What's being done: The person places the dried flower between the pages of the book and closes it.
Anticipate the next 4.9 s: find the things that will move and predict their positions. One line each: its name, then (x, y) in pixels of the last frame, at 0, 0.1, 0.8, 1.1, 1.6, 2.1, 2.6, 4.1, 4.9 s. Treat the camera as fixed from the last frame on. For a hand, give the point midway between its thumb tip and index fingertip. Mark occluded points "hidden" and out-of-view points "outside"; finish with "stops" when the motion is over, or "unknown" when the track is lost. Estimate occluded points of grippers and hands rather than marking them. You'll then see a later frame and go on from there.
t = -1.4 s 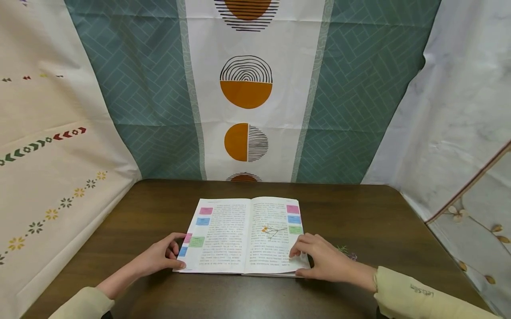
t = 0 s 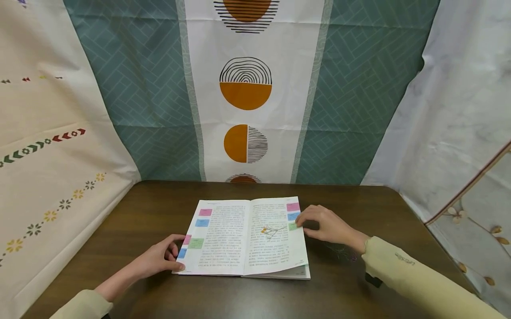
right hand: (298, 231) (298, 228) (291, 210) (287, 204) (267, 192) (241, 188) (216, 193) (193, 222) (193, 223)

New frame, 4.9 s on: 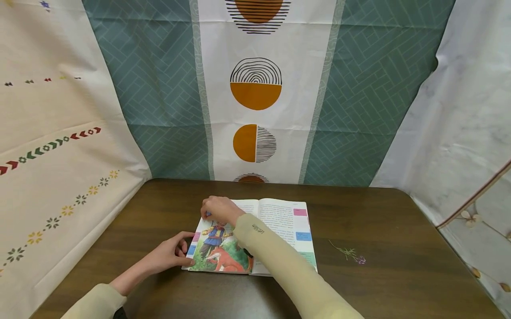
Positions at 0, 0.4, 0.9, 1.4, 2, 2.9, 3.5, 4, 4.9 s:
right hand: (202, 221) (203, 222) (210, 217) (231, 203) (283, 210) (328, 240) (332, 245) (341, 238) (345, 235)

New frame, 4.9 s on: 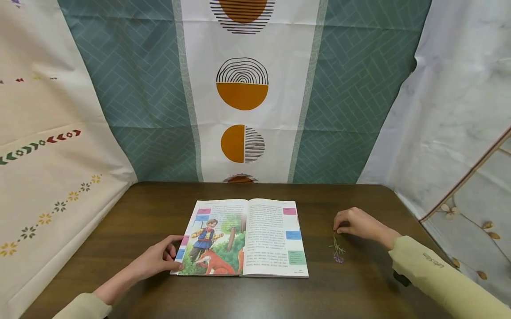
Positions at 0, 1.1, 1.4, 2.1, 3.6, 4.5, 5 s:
purple dried flower sprig: (337, 247) (320, 230) (314, 226) (292, 219) (263, 215) (260, 212) (265, 229)
right hand: (334, 233) (331, 230) (327, 225) (307, 213) (277, 210) (274, 207) (271, 205)

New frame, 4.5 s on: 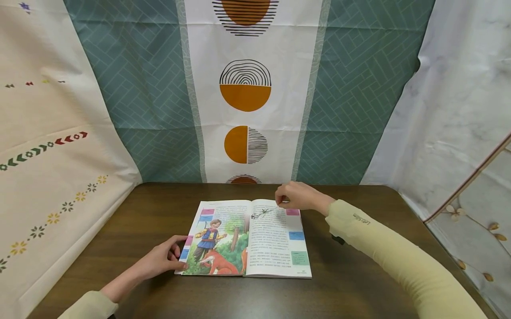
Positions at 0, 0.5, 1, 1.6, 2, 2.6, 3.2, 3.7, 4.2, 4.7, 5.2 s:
purple dried flower sprig: (263, 213) (268, 229) stops
left hand: (186, 252) (187, 252) (186, 252) (185, 254) (185, 256) (186, 256) (190, 252) (189, 246) (187, 235) (200, 219) (211, 200)
right hand: (277, 207) (274, 206) (276, 205) (286, 210) (297, 230) (300, 257) stops

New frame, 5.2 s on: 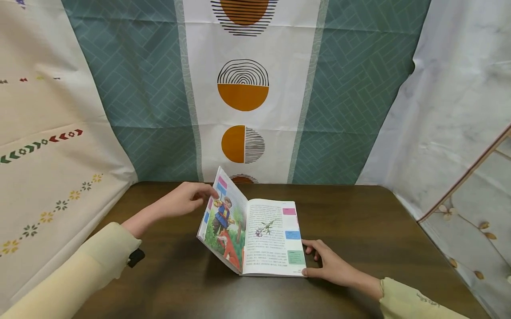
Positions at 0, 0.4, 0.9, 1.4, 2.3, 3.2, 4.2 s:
illustrated storybook: (248, 233) (261, 233) (270, 235) (270, 235) (273, 240) stops
left hand: (208, 199) (230, 195) (249, 188) (271, 195) (291, 213) (293, 224) (293, 225)

